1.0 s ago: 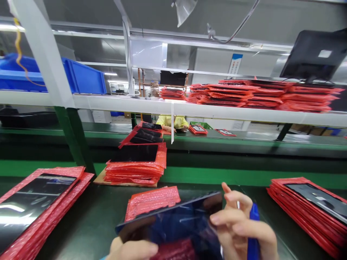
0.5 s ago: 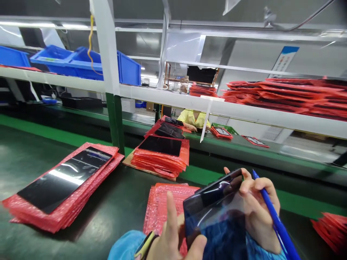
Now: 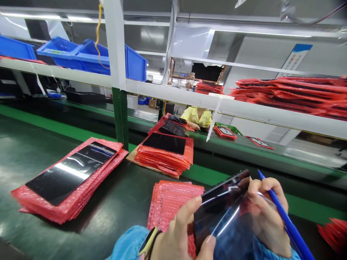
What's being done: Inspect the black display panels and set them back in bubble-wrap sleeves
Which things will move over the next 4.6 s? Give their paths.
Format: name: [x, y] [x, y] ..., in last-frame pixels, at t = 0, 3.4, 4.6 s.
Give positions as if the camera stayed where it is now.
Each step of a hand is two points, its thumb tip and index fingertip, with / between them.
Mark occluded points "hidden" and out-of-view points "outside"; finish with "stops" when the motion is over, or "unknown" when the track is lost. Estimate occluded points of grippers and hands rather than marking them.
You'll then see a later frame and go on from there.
black display panel: [225, 220] [212, 238] [211, 226]
left hand: [203, 246]/[191, 197] [174, 172]/[180, 155] [187, 189]/[181, 162]

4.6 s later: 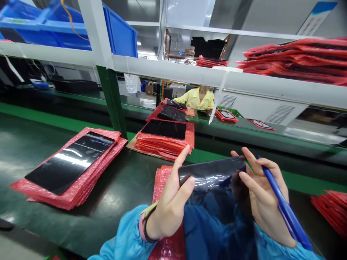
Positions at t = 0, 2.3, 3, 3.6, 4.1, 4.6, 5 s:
black display panel: [217, 209] [175, 177] [187, 187] [185, 187] [189, 184] [202, 186] [196, 204]
blue pen: [285, 206] [247, 144] [211, 183] [207, 183] [209, 168] [234, 155] [201, 182]
small white sticker: hidden [214, 137] [167, 155] hidden hidden [159, 164] [149, 164]
left hand: [191, 175]/[183, 147] [134, 140]/[139, 133] [164, 154]/[174, 145] [172, 163]/[174, 146] [168, 149]/[175, 141] [158, 139]/[171, 134] [134, 139]/[142, 126]
right hand: [240, 170]/[257, 163] [217, 133]/[222, 135] [190, 170]/[194, 170] [189, 171]/[190, 172] [192, 153]/[205, 149] [211, 150]/[218, 150] [194, 174]/[203, 171]

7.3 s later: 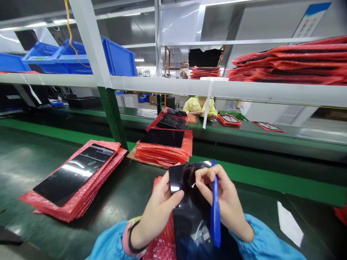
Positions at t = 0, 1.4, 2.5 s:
black display panel: [198, 213] [191, 217] [196, 236]
blue pen: [215, 204] [209, 218] [207, 202]
small white sticker: [194, 186] [177, 199] [174, 190]
left hand: [186, 189]/[183, 166] [192, 219]/[184, 179] [190, 214]/[183, 175]
right hand: [197, 179]/[211, 183] [184, 190]/[203, 197] [188, 172]/[203, 177]

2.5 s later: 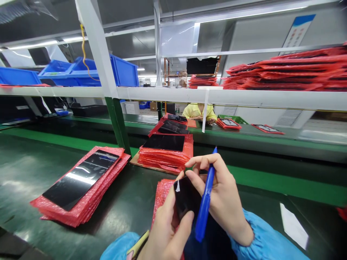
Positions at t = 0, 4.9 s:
blue pen: [207, 195] [228, 238]
right hand: [190, 170]/[203, 174] [219, 216]/[202, 214]

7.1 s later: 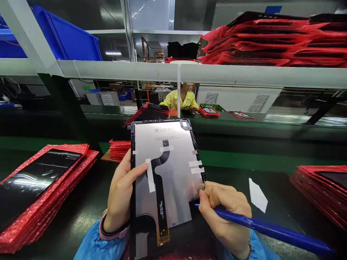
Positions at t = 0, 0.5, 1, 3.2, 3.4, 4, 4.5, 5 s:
black display panel: [167, 186] [166, 182] [172, 178] [188, 159] [189, 159] [196, 158] [164, 154] [155, 153]
blue pen: [260, 227] [281, 213] [245, 199] [217, 187] [225, 189] [261, 198] [240, 193] [224, 210]
right hand: [198, 191]/[223, 217] [248, 169]/[217, 171] [197, 171]/[199, 184] [193, 184]/[184, 165] unknown

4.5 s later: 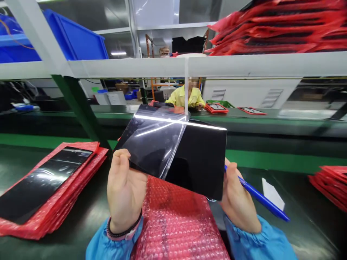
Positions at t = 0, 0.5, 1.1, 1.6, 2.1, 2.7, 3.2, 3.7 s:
black display panel: [172, 152] [163, 151] [166, 153] [165, 179] [167, 186] [174, 196] [171, 201] [184, 217]
blue pen: [258, 195] [240, 212] [256, 226] [267, 237] [266, 221] [236, 225] [258, 230] hidden
left hand: [123, 153]/[127, 153] [109, 157]/[115, 158] [114, 151]/[116, 154] [119, 149]/[116, 152] [117, 151]/[118, 160] [120, 172]/[133, 180] [119, 198]/[137, 201] [150, 218]/[159, 226]
right hand: [228, 161]/[209, 147] [198, 191]/[208, 150] [209, 205]/[196, 163] [209, 201]/[205, 212] [206, 190]/[205, 215] [188, 210]/[187, 175] [206, 233]/[227, 215] unknown

